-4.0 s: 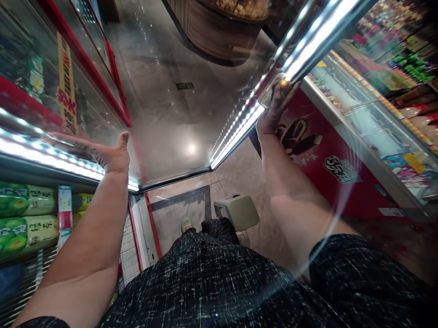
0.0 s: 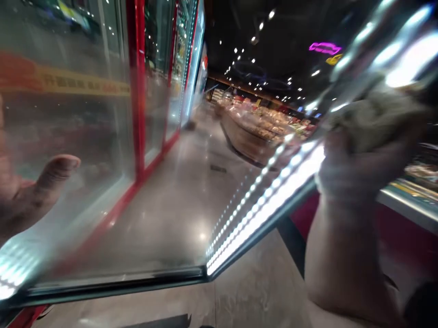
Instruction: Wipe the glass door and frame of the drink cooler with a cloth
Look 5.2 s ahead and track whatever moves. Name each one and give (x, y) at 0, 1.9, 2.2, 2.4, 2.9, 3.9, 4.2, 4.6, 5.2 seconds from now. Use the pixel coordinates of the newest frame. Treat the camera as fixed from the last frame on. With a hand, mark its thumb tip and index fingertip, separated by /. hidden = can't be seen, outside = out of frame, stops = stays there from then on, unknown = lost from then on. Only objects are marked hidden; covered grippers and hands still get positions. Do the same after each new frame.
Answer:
beige cleaning cloth: hidden (334, 92) (345, 56) (285, 94) (268, 76) (206, 21) (170, 48) (138, 27) outside

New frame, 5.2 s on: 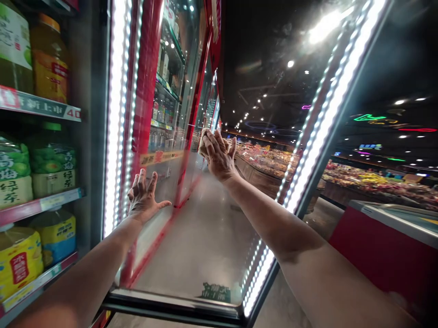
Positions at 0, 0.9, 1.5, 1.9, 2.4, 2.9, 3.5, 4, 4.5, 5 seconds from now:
beige cleaning cloth: (210, 145) (185, 143) (175, 139) (164, 138) (156, 131) (143, 129) (132, 148) (136, 137) (149, 141) (161, 151)
left hand: (168, 199)/(155, 173) (167, 198)/(156, 174) (165, 199)/(155, 177) (166, 200)/(154, 177) (168, 200)/(135, 176) (168, 200)/(135, 178) (167, 199)/(137, 179) (167, 199)/(136, 179) (167, 199)/(136, 178) (167, 199)/(145, 175)
right hand: (207, 154)/(200, 139) (184, 150)/(176, 138) (173, 146)/(164, 134) (165, 144)/(154, 133) (155, 137)/(143, 125) (143, 135)/(130, 123) (121, 151)/(119, 149) (131, 144)/(120, 140) (145, 147)/(134, 145) (159, 156)/(145, 150)

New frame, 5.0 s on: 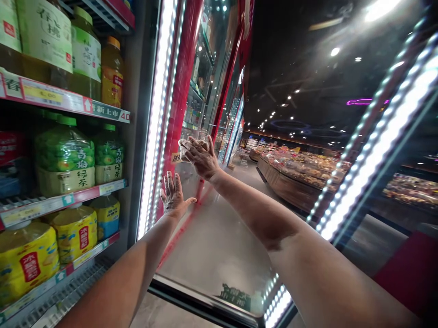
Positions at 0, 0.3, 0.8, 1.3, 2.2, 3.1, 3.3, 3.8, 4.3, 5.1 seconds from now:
beige cleaning cloth: (192, 150) (199, 147) (208, 155) (215, 160) (235, 164) (257, 170) (265, 169) (278, 181) (294, 195) (343, 205)
left hand: (193, 196)/(176, 172) (194, 196)/(179, 172) (193, 196)/(183, 174) (199, 195)/(183, 174) (205, 196)/(183, 172) (205, 196)/(183, 173) (205, 196)/(182, 174) (206, 195)/(186, 173) (206, 195)/(192, 174) (205, 196)/(191, 175)
right hand: (190, 155)/(178, 149) (198, 152)/(184, 144) (206, 160)/(195, 151) (214, 165)/(201, 158) (233, 170)/(221, 160) (256, 175)/(245, 165) (262, 175)/(254, 163) (275, 186)/(268, 173) (290, 200)/(284, 187) (338, 210)/(331, 195)

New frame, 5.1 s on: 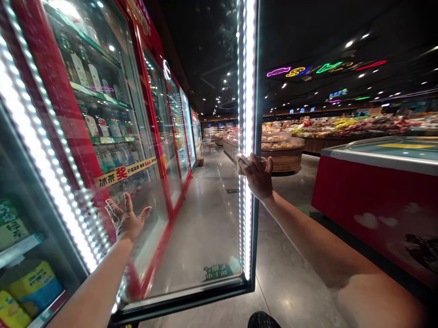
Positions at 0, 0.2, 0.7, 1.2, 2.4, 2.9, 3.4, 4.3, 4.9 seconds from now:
beige cleaning cloth: (246, 165) (250, 172) (251, 184) (247, 176) (225, 181) (217, 175) (207, 174) (183, 177) (172, 177)
left hand: (149, 206)/(125, 193) (149, 206)/(124, 193) (149, 206)/(125, 194) (149, 206)/(125, 194) (149, 213)/(126, 198) (150, 214)/(126, 199) (150, 214)/(126, 200) (149, 215)/(128, 200) (147, 217)/(129, 202)
right hand: (245, 170)/(238, 161) (247, 176)/(240, 167) (250, 188)/(242, 178) (243, 182)/(237, 171) (225, 187)/(217, 177) (217, 183)/(208, 173) (207, 183)/(198, 173) (184, 183)/(172, 181) (174, 182)/(163, 181)

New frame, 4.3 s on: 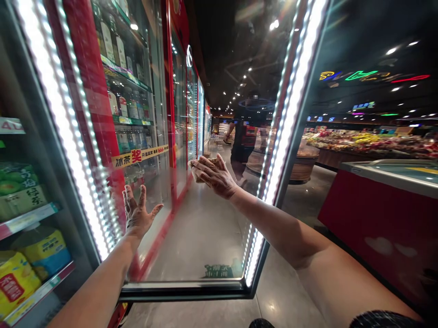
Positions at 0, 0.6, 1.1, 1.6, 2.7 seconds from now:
beige cleaning cloth: (203, 169) (191, 168) (180, 162) (168, 162) (150, 168)
left hand: (161, 203)/(142, 184) (159, 204)/(143, 186) (160, 204)/(143, 186) (158, 206)/(134, 188) (157, 211)/(127, 195)
right hand: (202, 176)/(191, 172) (193, 173)/(181, 171) (182, 169)/(169, 164) (170, 167)/(157, 164) (152, 174)/(138, 171)

